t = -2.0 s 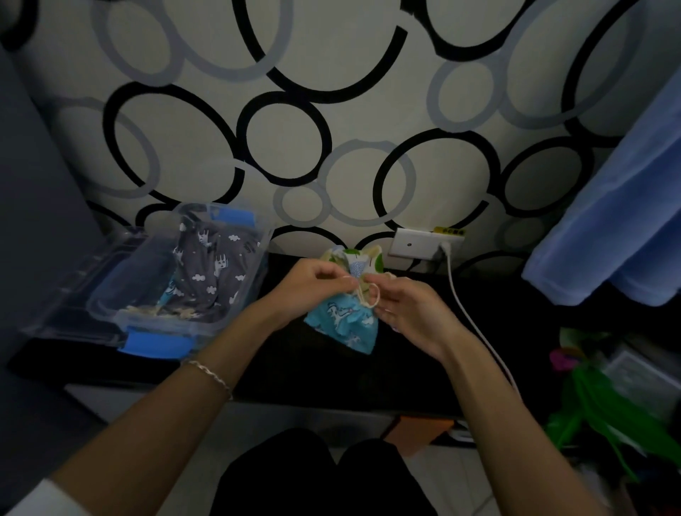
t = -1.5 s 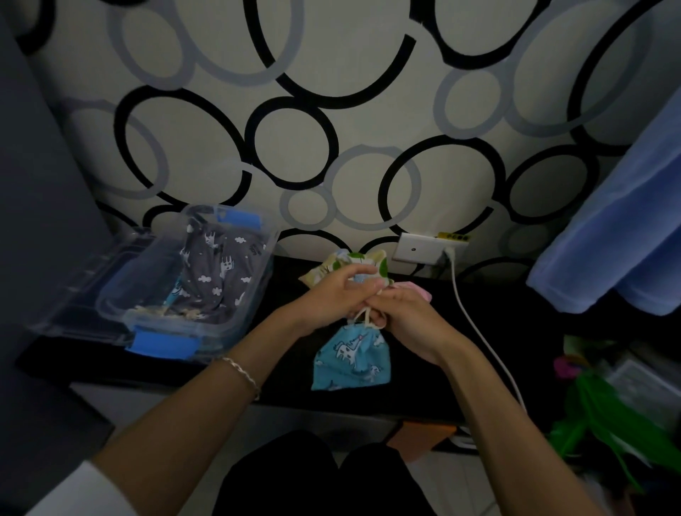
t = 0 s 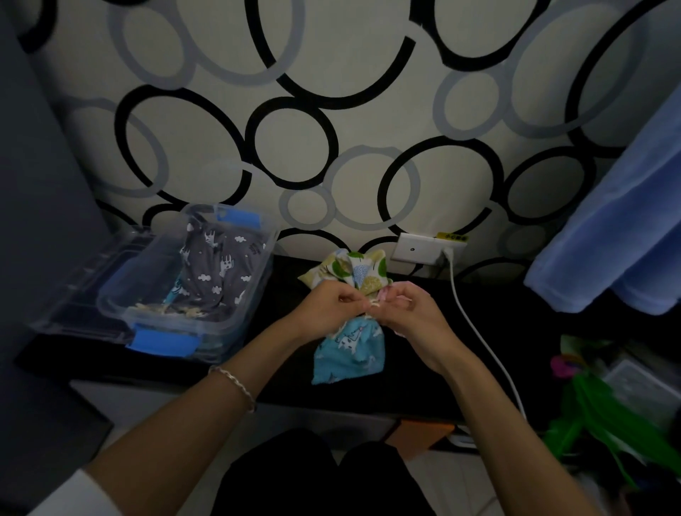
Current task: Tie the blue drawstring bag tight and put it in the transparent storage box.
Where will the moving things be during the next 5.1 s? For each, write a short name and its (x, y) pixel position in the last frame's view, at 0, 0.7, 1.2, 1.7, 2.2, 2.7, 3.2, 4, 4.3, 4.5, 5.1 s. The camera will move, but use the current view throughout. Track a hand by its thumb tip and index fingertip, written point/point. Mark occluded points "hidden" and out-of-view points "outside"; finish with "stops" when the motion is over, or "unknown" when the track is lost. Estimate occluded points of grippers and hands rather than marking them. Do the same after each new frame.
blue drawstring bag: (351, 351) (342, 358) (352, 354) (355, 347) (345, 355) (359, 348) (365, 361) (351, 367) (354, 365) (357, 366) (361, 369)
left hand: (368, 306)/(369, 312) (365, 314)/(369, 312) (361, 305)/(362, 310) (345, 308)/(347, 307) (356, 325)/(361, 325) (357, 320)/(361, 307) (357, 312)/(365, 307) (357, 329)/(355, 318) (358, 329)/(360, 326) (366, 325)/(363, 327) (361, 330)/(363, 337)
right hand: (369, 309)/(381, 302) (369, 312)/(360, 313) (368, 309)/(367, 308) (387, 317)/(385, 319) (374, 318)/(373, 334) (381, 312)/(375, 313) (362, 322)/(362, 321) (360, 325)/(356, 322) (362, 325)/(367, 320) (365, 324)/(369, 319) (370, 334)/(373, 323)

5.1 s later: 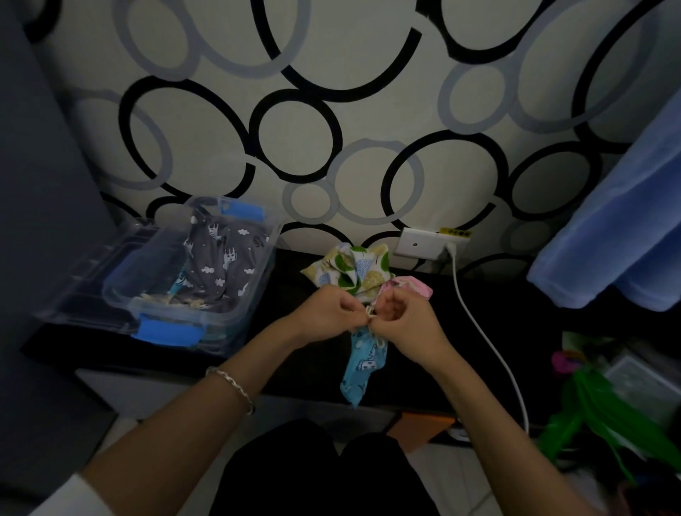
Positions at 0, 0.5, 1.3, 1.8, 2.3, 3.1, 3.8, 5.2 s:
blue drawstring bag: (363, 361) (361, 361) (363, 355) (356, 356) (349, 344) (351, 348) (349, 338) (210, 219)
left hand: (363, 322)/(365, 330) (364, 320)/(363, 323) (372, 311)/(369, 315) (367, 309)/(369, 305) (361, 304)/(361, 313) (363, 302)/(366, 305) (347, 294)/(351, 295) (193, 227)/(198, 228)
right hand: (372, 327)/(376, 316) (372, 324)/(372, 332) (376, 311)/(375, 304) (371, 311)/(369, 319) (369, 309)/(372, 308) (367, 308)/(364, 302) (388, 305)/(386, 319) (208, 226)/(210, 210)

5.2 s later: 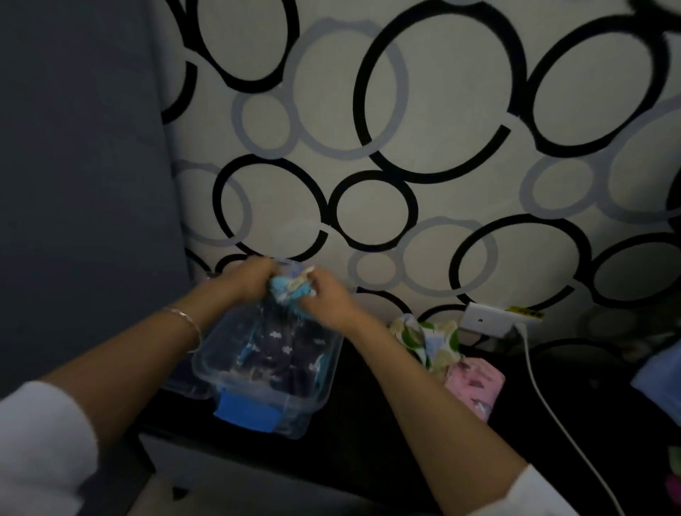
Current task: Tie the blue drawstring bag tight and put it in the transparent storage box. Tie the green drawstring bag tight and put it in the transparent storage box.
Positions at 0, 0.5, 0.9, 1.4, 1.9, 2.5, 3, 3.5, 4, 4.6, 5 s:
blue drawstring bag: (292, 288) (293, 317) (305, 328) (322, 351) stops
green leaf-patterned drawstring bag: (428, 344) (428, 344) (428, 344) (428, 344) (421, 343) (422, 368) (418, 386) (434, 376) (452, 351) (435, 380) (448, 411)
left hand: (272, 293)/(278, 294) (281, 336)/(291, 332) (281, 348)/(296, 343) (333, 307)/(338, 312) (421, 360)/(414, 364) (421, 405)/(419, 405) (419, 325)/(409, 341) (436, 281)/(447, 311) (393, 218)/(414, 240) (286, 241)/(294, 244) (529, 241)/(535, 264)
right hand: (294, 298)/(295, 280) (286, 360)/(286, 350) (277, 370)/(286, 364) (412, 300)/(391, 293) (449, 394)/(431, 375) (452, 333)/(464, 340) (458, 390)/(453, 393) (462, 347)/(458, 364) (591, 296)/(579, 290) (652, 300)/(637, 287) (549, 227)/(551, 215)

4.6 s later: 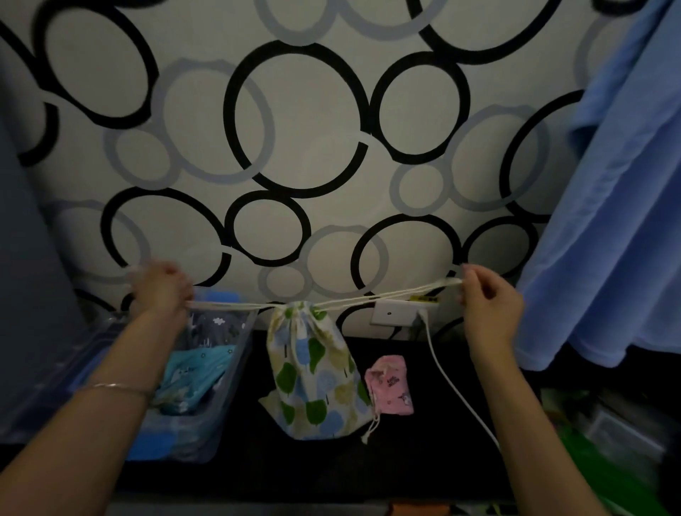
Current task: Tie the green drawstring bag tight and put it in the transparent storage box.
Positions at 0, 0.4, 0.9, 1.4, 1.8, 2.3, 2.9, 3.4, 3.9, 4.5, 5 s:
green leaf-patterned drawstring bag: (315, 375) (315, 399) (322, 395) (319, 404) (321, 395) (320, 395) (321, 396) (322, 394) (325, 401) (322, 407) (317, 403)
left hand: (170, 269)/(173, 271) (362, 239)/(369, 257) (242, 233)/(264, 240) (315, 235)/(346, 236) (335, 292)/(336, 310) (344, 314)/(341, 330) (352, 318)/(353, 298) (356, 312)/(360, 325) (331, 320)/(338, 333) (342, 319)/(346, 340) (333, 313)/(337, 323)
right hand: (467, 273)/(459, 264) (379, 226)/(389, 215) (355, 313)/(350, 308) (312, 336)/(315, 352) (337, 311)/(329, 327) (345, 310)/(339, 326) (361, 332)/(338, 340) (361, 296)/(344, 299) (406, 301)/(397, 326) (365, 325)/(371, 348) (353, 333)/(338, 345)

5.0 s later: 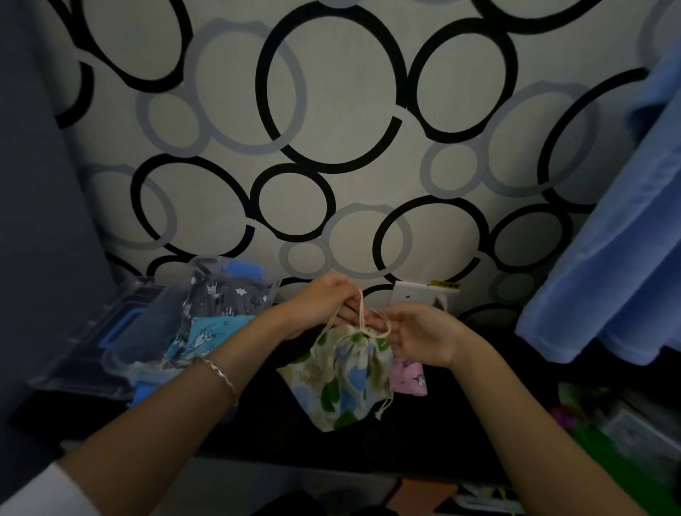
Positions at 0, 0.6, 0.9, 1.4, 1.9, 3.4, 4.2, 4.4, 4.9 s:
left hand: (359, 290)/(362, 300) (375, 289)/(366, 280) (370, 302)/(384, 303) (381, 306)/(384, 327) (377, 312)/(370, 328) (378, 292)/(367, 311) (361, 317)/(360, 333) (369, 330)/(369, 343) (359, 335)/(369, 326)
right hand: (377, 311)/(360, 322) (366, 292)/(367, 321) (366, 295)/(364, 311) (387, 302)/(384, 310) (375, 323)/(387, 310) (374, 303)/(374, 309) (392, 337)/(398, 353) (380, 319)/(386, 346) (376, 333)/(370, 328)

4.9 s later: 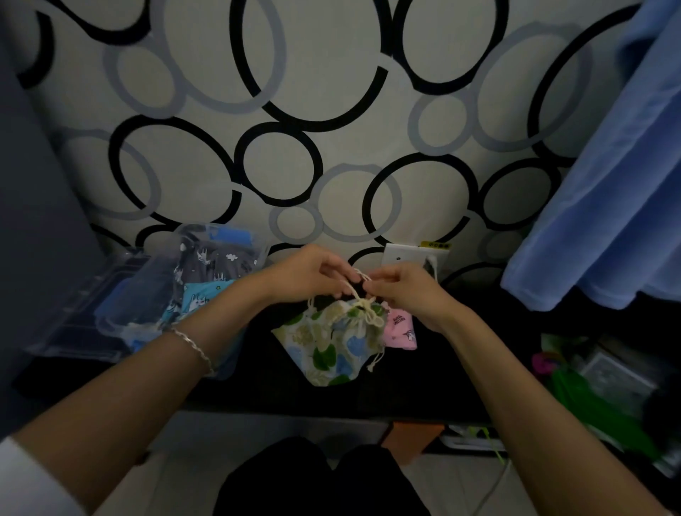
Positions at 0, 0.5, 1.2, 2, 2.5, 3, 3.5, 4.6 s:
green leaf-patterned drawstring bag: (332, 340) (329, 341) (331, 336) (329, 332) (330, 334) (330, 337) (332, 330) (276, 228)
left hand: (347, 289)/(357, 281) (366, 265)/(364, 254) (366, 284)/(362, 290) (367, 269)/(364, 276) (363, 271)/(362, 285) (367, 265)/(357, 289) (338, 266)/(340, 276) (251, 261)/(292, 307)
right hand: (363, 287)/(358, 283) (351, 284)/(351, 292) (364, 279)/(368, 284) (370, 276)/(368, 285) (363, 275)/(378, 272) (365, 277)/(365, 279) (404, 286)/(402, 299) (239, 119)/(243, 113)

